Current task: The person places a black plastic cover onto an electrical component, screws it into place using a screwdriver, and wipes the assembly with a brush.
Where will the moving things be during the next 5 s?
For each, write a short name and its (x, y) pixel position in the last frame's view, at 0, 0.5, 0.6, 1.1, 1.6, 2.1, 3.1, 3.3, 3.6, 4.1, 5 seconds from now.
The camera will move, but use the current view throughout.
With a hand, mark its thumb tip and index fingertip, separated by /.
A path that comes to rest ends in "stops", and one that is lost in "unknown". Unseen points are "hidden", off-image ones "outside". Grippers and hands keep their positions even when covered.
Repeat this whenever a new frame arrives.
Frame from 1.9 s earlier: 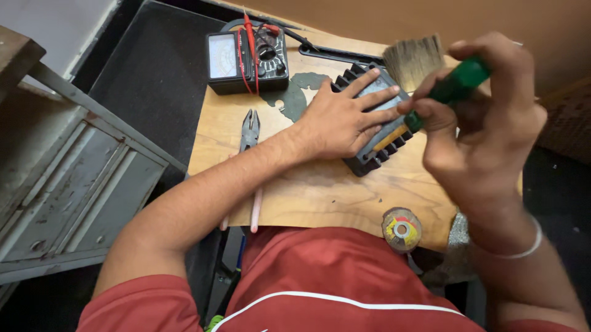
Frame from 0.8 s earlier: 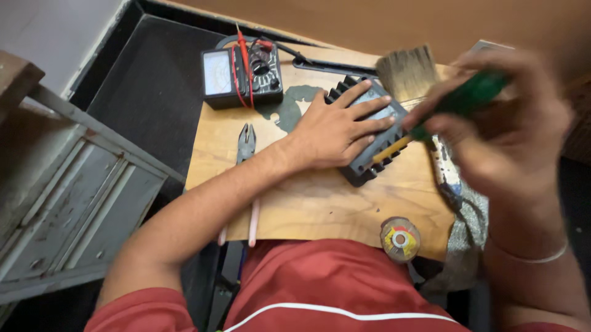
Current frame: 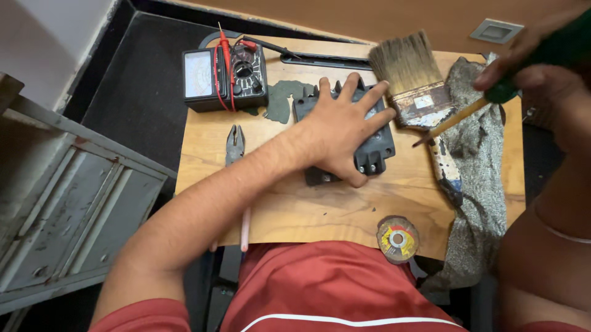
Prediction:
green-handled screwdriver: (499, 94) (461, 110) (458, 108) (452, 106) (447, 122) (438, 116) (430, 111) (433, 121) (435, 111) (432, 109) (444, 118)
left hand: (354, 182)/(387, 109) (337, 177)/(393, 125) (337, 177)/(394, 127) (337, 177)/(395, 128) (338, 177)/(396, 128) (421, 156)/(422, 127) (421, 155)/(412, 137) (419, 156)/(408, 145) (418, 143)/(414, 125) (415, 144)/(416, 132) (419, 145)/(415, 136)
right hand: (525, 61)/(514, 48) (475, 84)/(502, 39) (472, 91)/(497, 46) (461, 88)/(498, 40) (476, 112)/(481, 63) (432, 87)/(511, 80) (447, 98)/(487, 42) (453, 109)/(464, 53) (436, 75)/(486, 31) (440, 91)/(492, 23) (441, 99)/(505, 43)

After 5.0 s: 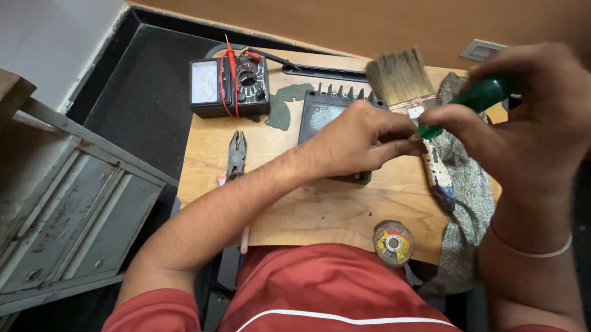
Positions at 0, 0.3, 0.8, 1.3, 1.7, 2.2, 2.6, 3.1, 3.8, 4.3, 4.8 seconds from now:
green-handled screwdriver: (436, 123) (436, 116) (437, 108) (432, 106) (425, 133) (370, 127) (353, 158) (363, 167) (516, 101) (469, 95) (457, 119)
left hand: (414, 150)/(409, 142) (411, 153)/(411, 142) (410, 147)/(404, 140) (409, 144)/(415, 142) (376, 163)/(385, 134) (351, 181)/(361, 99) (350, 181)/(360, 99) (345, 178)/(359, 97) (354, 176)/(342, 91) stops
right hand: (433, 106)/(488, 56) (435, 108)/(449, 69) (424, 101)/(457, 47) (430, 112)/(448, 64) (427, 123)/(445, 82) (442, 101)/(457, 117) (458, 101)/(459, 123) (432, 87)/(444, 128) (468, 95)/(489, 115) (454, 123)/(451, 116) (440, 160)/(458, 150)

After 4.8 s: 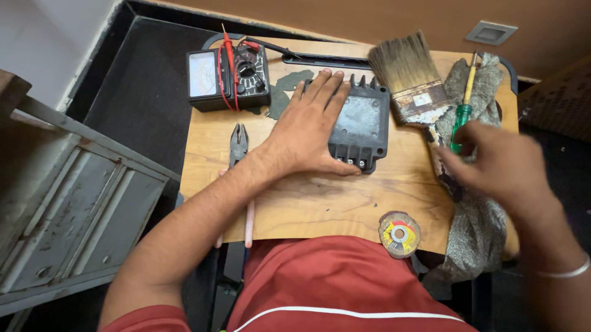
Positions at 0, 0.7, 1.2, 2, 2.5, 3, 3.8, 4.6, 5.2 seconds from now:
black finned electrical component box: (346, 125) (348, 127) (332, 128) (339, 122) (343, 120) (354, 126) (309, 105) (336, 91) (333, 95)
wide worn paintbrush: (422, 106) (433, 100) (384, 123) (450, 67) (415, 66) (446, 57) (439, 111) (532, 70) (449, 88)
left hand: (354, 172)/(342, 82) (356, 175)/(340, 74) (338, 169)/(302, 86) (342, 159)/(294, 115) (324, 102)/(311, 110) (345, 121)/(330, 108) (329, 122)/(310, 59) (320, 116)/(306, 67) (315, 113)/(306, 72)
right hand: (443, 151)/(462, 140) (473, 150)/(491, 116) (428, 191)/(414, 147) (479, 140)/(480, 88) (417, 125)/(431, 90) (436, 135)/(461, 95) (507, 170)/(483, 132) (529, 143)/(532, 108) (478, 154)/(483, 119)

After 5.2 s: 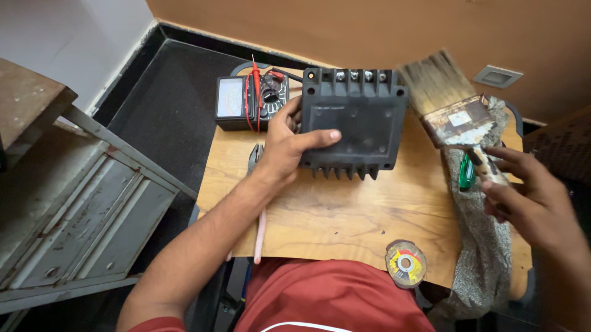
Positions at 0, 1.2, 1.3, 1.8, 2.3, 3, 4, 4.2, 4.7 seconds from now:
black finned electrical component box: (354, 123) (356, 119) (355, 119) (354, 122) (394, 129) (395, 153) (359, 156) (357, 154) (362, 145)
green-handled screwdriver: (466, 168) (466, 168) (466, 168) (466, 168) (466, 168) (466, 168) (471, 142) (475, 140) (562, 117)
wide worn paintbrush: (459, 123) (428, 134) stops
left hand: (334, 137)/(327, 99) (328, 110)/(340, 112) (329, 110)/(340, 112) (328, 111)/(341, 112) (361, 164)/(348, 107) (331, 147)/(330, 125) (341, 160)/(331, 138) (341, 156)/(331, 137) (348, 139)/(324, 127)
right hand: (487, 186)/(491, 153) (432, 191)/(446, 160) (431, 191)/(447, 160) (432, 193)/(448, 164) (484, 121)/(408, 141) (441, 179)/(442, 118) (455, 172)/(487, 154) (474, 173)/(504, 151) outside/(580, 91)

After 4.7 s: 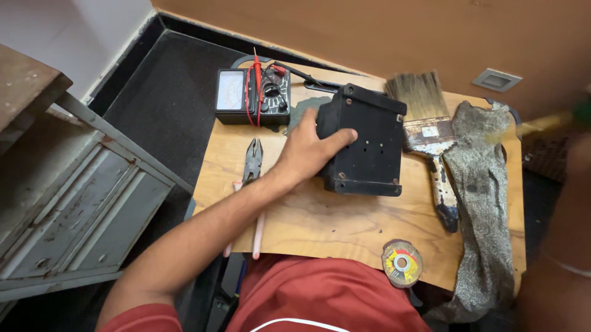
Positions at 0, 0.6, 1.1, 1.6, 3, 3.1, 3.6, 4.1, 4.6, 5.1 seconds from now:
black finned electrical component box: (364, 141) (367, 162) stops
green-handled screwdriver: (568, 118) (448, 76) (432, 80) (415, 81) (373, 80) (373, 79) (439, 82) (384, 150) (311, 170) hidden
left hand: (349, 134)/(326, 122) (345, 140)/(343, 128) (348, 142)/(341, 115) (353, 153)/(345, 113) (357, 157)/(350, 119) (357, 157)/(350, 119) (357, 160)/(349, 116) (357, 156)/(346, 113) (358, 157)/(343, 116) (355, 150)/(335, 120)
right hand: outside/(583, 93) (587, 28)/(531, 60) (565, 27)/(511, 64) (558, 2)/(506, 53) (490, 5)/(458, 42) (493, 6)/(462, 45) (559, 41)/(528, 93) (521, 67)/(500, 127) (477, 90)/(477, 135) (363, 146)/(405, 156)

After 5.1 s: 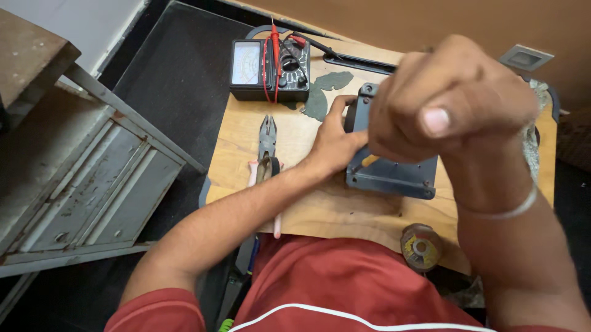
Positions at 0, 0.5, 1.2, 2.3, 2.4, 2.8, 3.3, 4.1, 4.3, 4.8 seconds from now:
black finned electrical component box: (392, 148) (391, 138) (391, 137) (395, 136) (395, 136) (395, 135) (394, 135) (392, 123) (395, 130) (394, 133)
green-handled screwdriver: (377, 156) (388, 150) (397, 146) (544, 159) (542, 159) (522, 163) (491, 157) (534, 140) (559, 107) (543, 93)
left hand: (383, 131)/(361, 99) (384, 127)/(361, 96) (385, 126)/(368, 95) (383, 126)/(367, 96) (383, 125)/(366, 96) (384, 126)/(368, 95) (382, 125)/(366, 95) (377, 113)/(356, 88) (381, 119)/(361, 91) (380, 122)/(363, 94)
right hand: (439, 120)/(474, 133) (458, 98)/(467, 159) (473, 73)/(471, 145) outside outside outside outside outside outside outside

